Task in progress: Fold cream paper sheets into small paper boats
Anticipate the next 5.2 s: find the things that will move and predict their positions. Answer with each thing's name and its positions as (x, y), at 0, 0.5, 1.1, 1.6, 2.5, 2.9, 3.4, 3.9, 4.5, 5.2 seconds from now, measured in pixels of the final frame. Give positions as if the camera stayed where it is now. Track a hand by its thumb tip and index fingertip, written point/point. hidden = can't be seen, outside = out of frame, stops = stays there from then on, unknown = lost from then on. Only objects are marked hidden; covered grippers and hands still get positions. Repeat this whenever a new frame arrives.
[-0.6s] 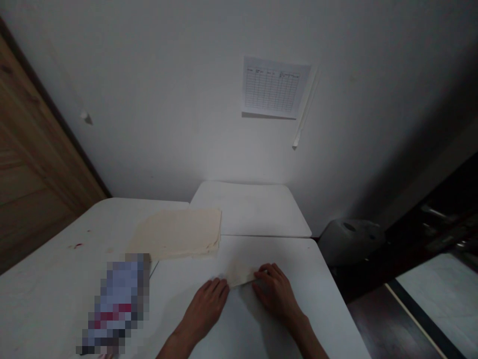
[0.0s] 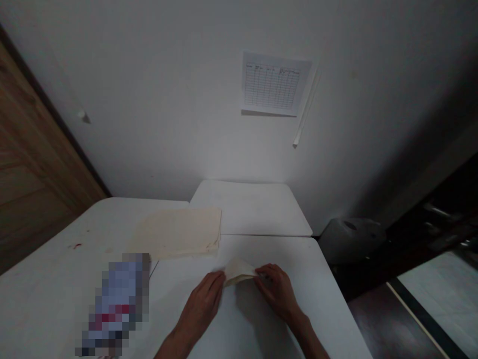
small folded cream paper: (239, 271) (236, 273) (234, 267) (235, 271) (238, 277) (239, 280) stops
left hand: (219, 287)/(227, 278) (217, 279)/(220, 267) (225, 264)/(219, 251) (227, 268)/(230, 261) (221, 278)/(232, 269) (222, 286)/(238, 279) (222, 293)/(235, 285) (234, 298)/(238, 281) (236, 301)/(238, 282) (237, 297)/(242, 271)
right hand: (257, 278)/(255, 275) (255, 276)/(252, 276) (249, 277)/(246, 269) (244, 271)/(245, 262) (256, 274)/(249, 269) (257, 281)/(247, 277) (255, 283)/(248, 277) (253, 281)/(249, 277) (253, 280)/(249, 276) (249, 275)/(241, 266)

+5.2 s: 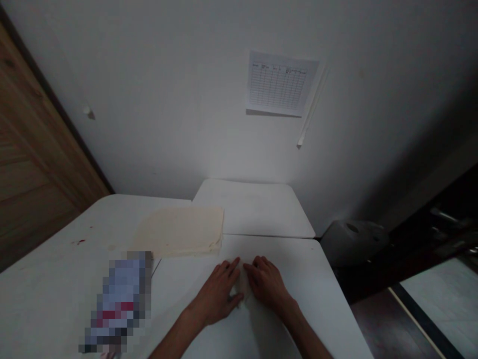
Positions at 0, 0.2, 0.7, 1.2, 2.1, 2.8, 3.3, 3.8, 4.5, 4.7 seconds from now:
left hand: (239, 297)/(245, 271) (239, 296)/(245, 270) (239, 296)/(243, 273) (239, 294)/(242, 275) (232, 287)/(240, 275) (231, 287)/(239, 275) (230, 288)/(239, 276) (213, 305)/(229, 287) (225, 306)/(236, 288) (233, 307)/(238, 286)
right hand: (252, 275)/(243, 266) (252, 276)/(241, 261) (253, 275)/(248, 269) (261, 283)/(258, 281) (244, 276)/(238, 260) (242, 307)/(239, 258) (241, 308)/(239, 257) (241, 308)/(239, 258) (242, 310)/(240, 258) (245, 310)/(242, 260)

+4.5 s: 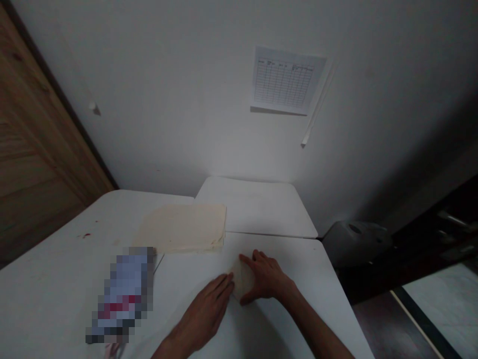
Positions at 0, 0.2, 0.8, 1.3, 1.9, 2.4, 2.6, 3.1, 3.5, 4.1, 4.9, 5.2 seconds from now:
left hand: (226, 303)/(237, 286) (234, 304)/(239, 284) (236, 296)/(241, 285) (230, 295)/(241, 288) (228, 294)/(234, 289) (227, 290)/(232, 286) (227, 290)/(232, 286) (232, 283)/(233, 286) (233, 277)/(233, 278) (231, 277)/(232, 279) (233, 280)/(232, 279) (232, 282)/(232, 280)
right hand: (243, 308)/(241, 256) (246, 308)/(244, 258) (258, 287)/(253, 284) (257, 292)/(253, 293) (258, 291)/(253, 292) (260, 290)/(255, 291) (261, 289)/(256, 287) (262, 285)/(258, 282) (259, 279)/(257, 272) (261, 280)/(257, 273) (247, 293)/(240, 284) (250, 292)/(242, 281)

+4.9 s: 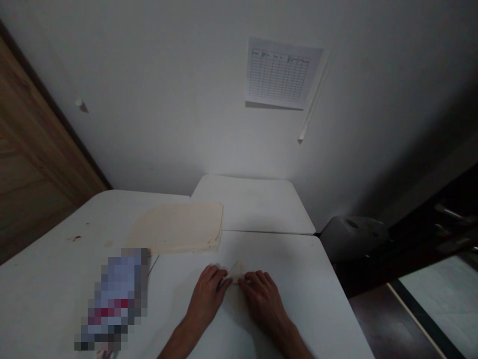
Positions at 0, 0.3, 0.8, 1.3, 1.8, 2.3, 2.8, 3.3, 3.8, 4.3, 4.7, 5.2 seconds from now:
left hand: (230, 279)/(229, 278) (229, 281)/(229, 279) (226, 283)/(228, 285) (224, 282)/(227, 286) (222, 280)/(224, 284) (228, 277)/(225, 284) (227, 277)/(225, 284) (222, 281)/(226, 280) (214, 294)/(226, 283) (209, 305)/(230, 283) (209, 306)/(226, 285) (207, 310)/(228, 286)
right hand: (244, 291)/(237, 283) (247, 290)/(238, 280) (258, 283)/(254, 284) (261, 280)/(257, 278) (261, 279)/(260, 270) (261, 277)/(258, 272) (242, 296)/(235, 289) (241, 296)/(234, 284) stops

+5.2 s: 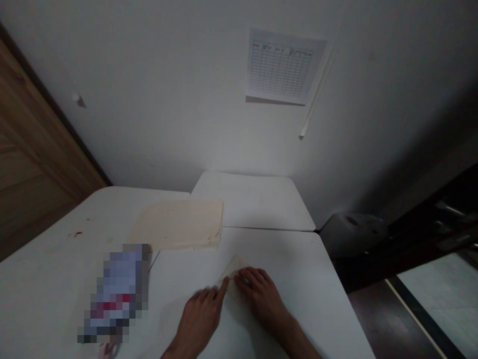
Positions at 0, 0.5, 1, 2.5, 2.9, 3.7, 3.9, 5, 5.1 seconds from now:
small folded cream paper: (232, 277) (232, 276) (233, 275) (236, 276) (241, 276) (244, 279) stops
left hand: (208, 304)/(229, 282) (212, 297)/(229, 280) (225, 273)/(229, 271) (217, 294)/(234, 279) (228, 275)/(239, 266) (234, 273)/(239, 264) (235, 274)/(238, 263) (234, 282)/(236, 287) (234, 282)/(236, 286)
right hand: (242, 292)/(233, 279) (243, 291)/(233, 279) (245, 291)/(234, 277) (248, 289)/(237, 276) (257, 287)/(244, 273) (259, 283)/(256, 271) (260, 282)/(257, 272) (262, 275)/(259, 279) (262, 275)/(259, 279)

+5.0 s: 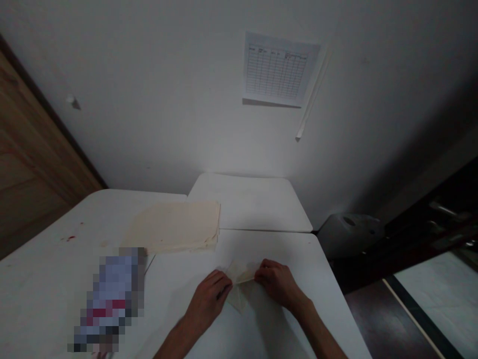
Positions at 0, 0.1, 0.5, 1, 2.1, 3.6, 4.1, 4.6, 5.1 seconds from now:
small folded cream paper: (240, 283) (241, 283) (241, 284) (241, 284) (244, 286) (244, 287) (239, 282) (231, 280) (230, 279)
left hand: (231, 285)/(233, 290) (231, 285)/(233, 289) (231, 282)/(231, 286) (232, 280)/(232, 281) (222, 290)/(243, 281) (220, 294)/(241, 281) (229, 290)/(240, 285) (214, 322)/(235, 299) (214, 320)/(233, 295)
right hand: (259, 277)/(257, 282) (259, 277)/(257, 281) (260, 279)/(259, 282) (260, 279)/(258, 282) (262, 278)/(260, 281) (259, 295)/(253, 282) (250, 286)/(244, 283) (246, 290)/(237, 280) (243, 292)/(235, 280)

